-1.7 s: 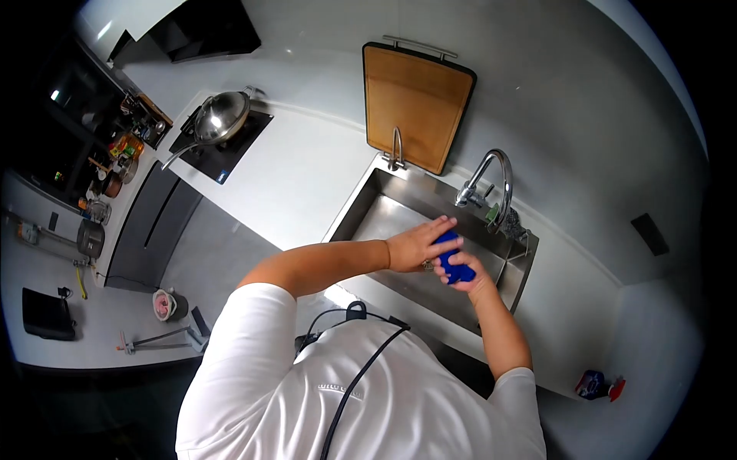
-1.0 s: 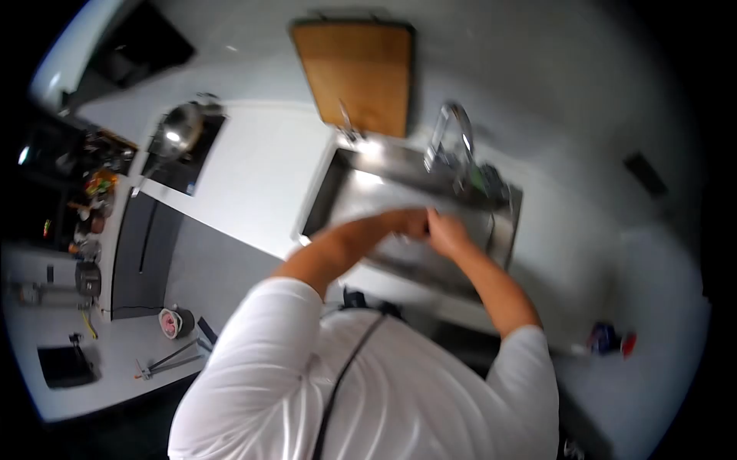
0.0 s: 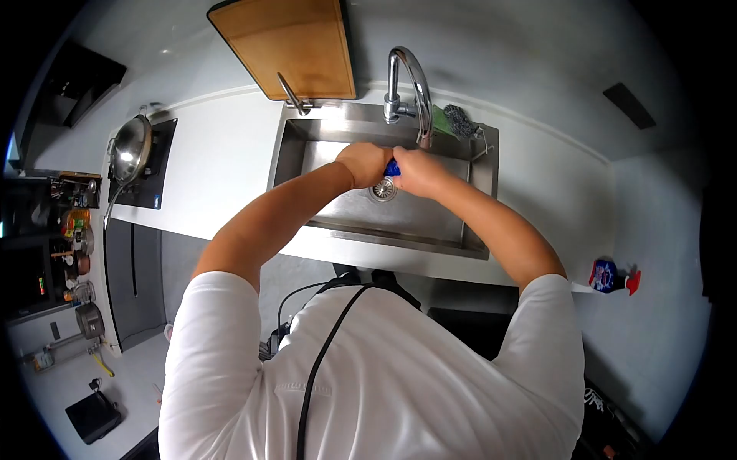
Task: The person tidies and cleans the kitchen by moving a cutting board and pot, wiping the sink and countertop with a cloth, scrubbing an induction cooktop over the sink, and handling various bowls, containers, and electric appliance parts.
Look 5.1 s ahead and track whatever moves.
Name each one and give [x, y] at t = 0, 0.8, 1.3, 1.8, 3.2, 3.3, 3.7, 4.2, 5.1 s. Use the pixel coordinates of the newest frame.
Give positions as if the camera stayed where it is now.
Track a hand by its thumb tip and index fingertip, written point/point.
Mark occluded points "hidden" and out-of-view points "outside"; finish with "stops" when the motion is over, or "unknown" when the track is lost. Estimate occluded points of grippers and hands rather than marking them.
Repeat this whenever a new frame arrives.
blue cloth: [393, 168] [401, 163] [393, 172] [400, 172] [403, 189] [396, 198] [369, 198] [350, 189] [329, 160]
left hand: [383, 169]/[383, 161] [379, 174]/[390, 135] [381, 173]/[384, 166] [401, 192]/[398, 188] [397, 206]/[389, 194] [392, 207]/[389, 199] [345, 185]/[343, 185] [303, 167]/[311, 165] [289, 158]/[325, 144]
right hand: [398, 178]/[399, 162] [396, 176]/[398, 177] [389, 186]/[394, 176] [405, 167]/[409, 161] [417, 193]/[414, 190] [415, 192]/[411, 192] [393, 178]/[388, 173] [407, 188]/[405, 175] [362, 159]/[366, 138]

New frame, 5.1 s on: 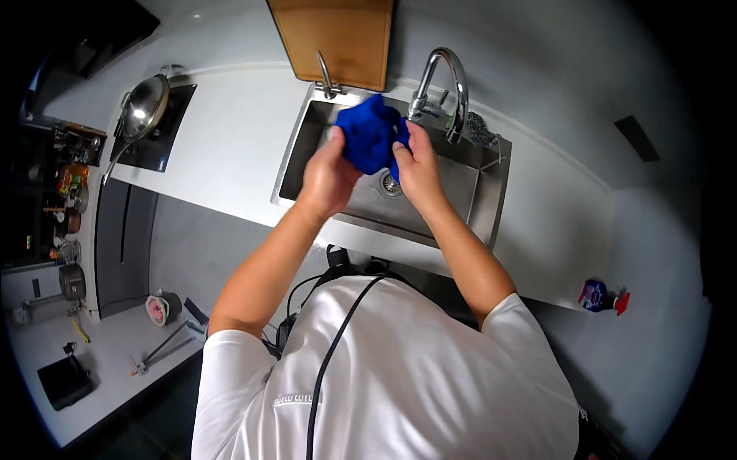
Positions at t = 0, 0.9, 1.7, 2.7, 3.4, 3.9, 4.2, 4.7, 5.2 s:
blue cloth: [371, 135] [398, 126] [444, 80] [435, 96] stops
stack of green basins and white colander: [233, 346] [233, 346] [233, 346] [233, 346] [233, 346] [233, 346] [233, 346] [227, 344] [177, 329]
left hand: [335, 124]/[369, 119] [319, 96]/[336, 91] [378, 69]/[389, 69] [210, 294]/[220, 295] [212, 365]/[219, 366] [225, 359]/[230, 358] [245, 348]/[247, 346] [249, 346]/[251, 348] [204, 344]/[206, 345]
right hand: [396, 142]/[402, 124] [462, 127]/[457, 113] [512, 89]/[511, 81] [338, 195]/[340, 172] [185, 257]/[183, 252] [185, 310]/[187, 303] [220, 315]/[221, 309] [225, 327]/[225, 325] [188, 308]/[189, 305]

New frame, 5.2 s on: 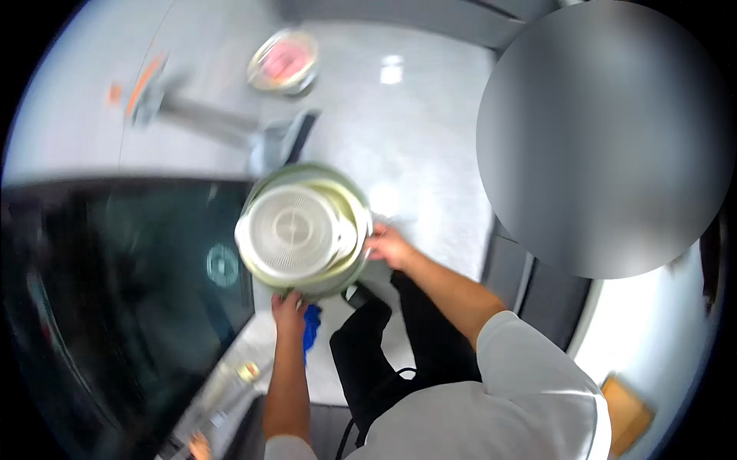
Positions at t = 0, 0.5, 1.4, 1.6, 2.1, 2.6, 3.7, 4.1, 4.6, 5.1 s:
stack of green basins and white colander: [304, 230] [604, 319] [617, 365] [610, 352] stops
teal induction cooktop: hidden [267, 243] [267, 243] [267, 243] [267, 243] [267, 243] [267, 231] [292, 266] outside outside
left hand: [297, 293]/[287, 285] [513, 378]/[509, 348] [590, 359]/[592, 333] [557, 355]/[550, 343] [304, 311]/[306, 314] [270, 273]/[267, 285] [262, 252]/[262, 248] [271, 313]/[269, 299] outside outside
right hand: [362, 242]/[360, 228] [577, 396]/[582, 380] [584, 392]/[583, 395] [586, 390]/[583, 389] [507, 343]/[501, 346] [387, 200]/[386, 199] [382, 195]/[379, 193] [441, 309]/[436, 291] outside outside

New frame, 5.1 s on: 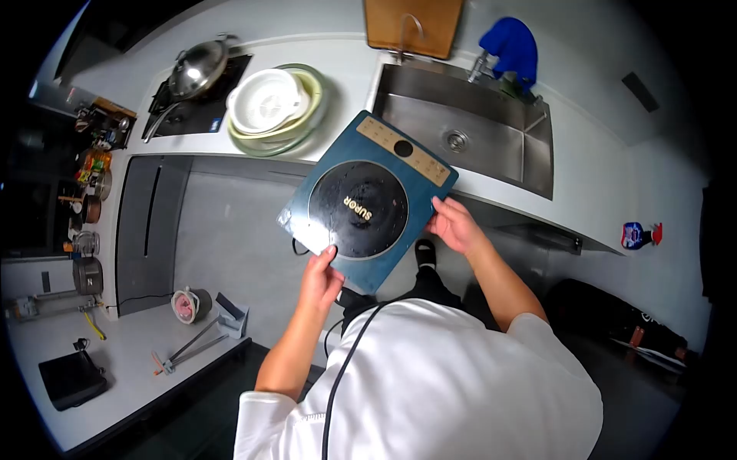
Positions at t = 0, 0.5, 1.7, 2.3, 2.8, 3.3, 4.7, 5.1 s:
teal induction cooktop: [367, 202] [452, 159] [460, 159] stops
steel wool scrubber: [525, 95] [525, 95] [525, 95] [518, 88] [523, 106] [485, 127] [473, 150] [479, 141]
left hand: [332, 248]/[338, 237] [438, 178]/[440, 176] [462, 185]/[459, 185] [458, 187]/[450, 192] stops
right hand: [436, 197]/[422, 195] [497, 159]/[488, 158] [501, 136]/[498, 136] [526, 95]/[524, 78] [531, 103]/[527, 96] [488, 136]/[483, 130] [486, 159]/[479, 152] [490, 148]/[485, 144]

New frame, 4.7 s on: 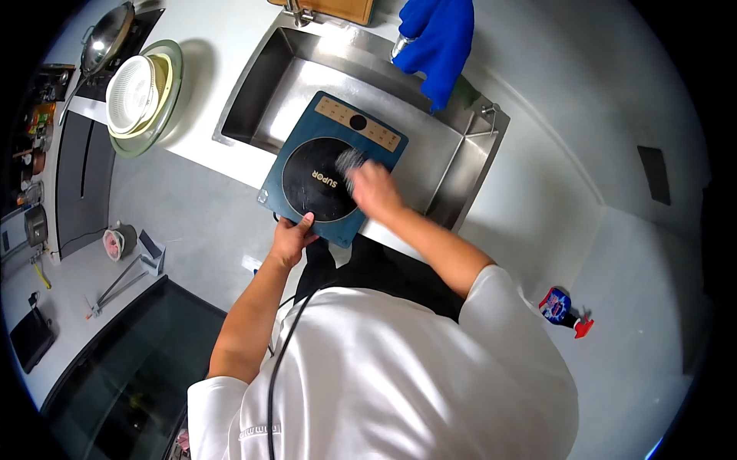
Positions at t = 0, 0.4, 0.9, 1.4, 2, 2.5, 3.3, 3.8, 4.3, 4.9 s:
steel wool scrubber: [350, 164] [361, 155] [332, 141] [323, 99] [293, 129] [301, 201] [364, 157] [321, 212] [352, 129] [312, 124]
right hand: [360, 182]/[353, 172] [370, 169]/[365, 162] [339, 156]/[335, 152] [323, 110]/[321, 105] [299, 135]/[296, 131] [318, 206]/[307, 201] [365, 173]/[362, 167] [340, 213]/[331, 210] [348, 140]/[347, 137] [316, 136]/[304, 127]

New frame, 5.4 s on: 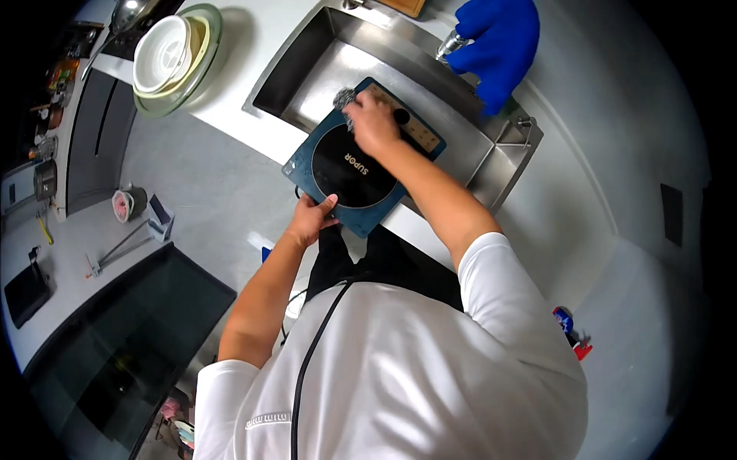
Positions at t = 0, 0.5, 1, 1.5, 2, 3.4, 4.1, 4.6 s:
steel wool scrubber: [347, 102] [362, 89] [379, 108] [370, 94] [364, 85] [363, 208] [293, 163] [389, 111]
right hand: [354, 114]/[349, 108] [378, 114]/[361, 101] [405, 123]/[386, 117] [395, 108]/[375, 100] [387, 98]/[369, 90] [389, 219]/[372, 219] [325, 165]/[304, 164] [403, 136]/[388, 118]

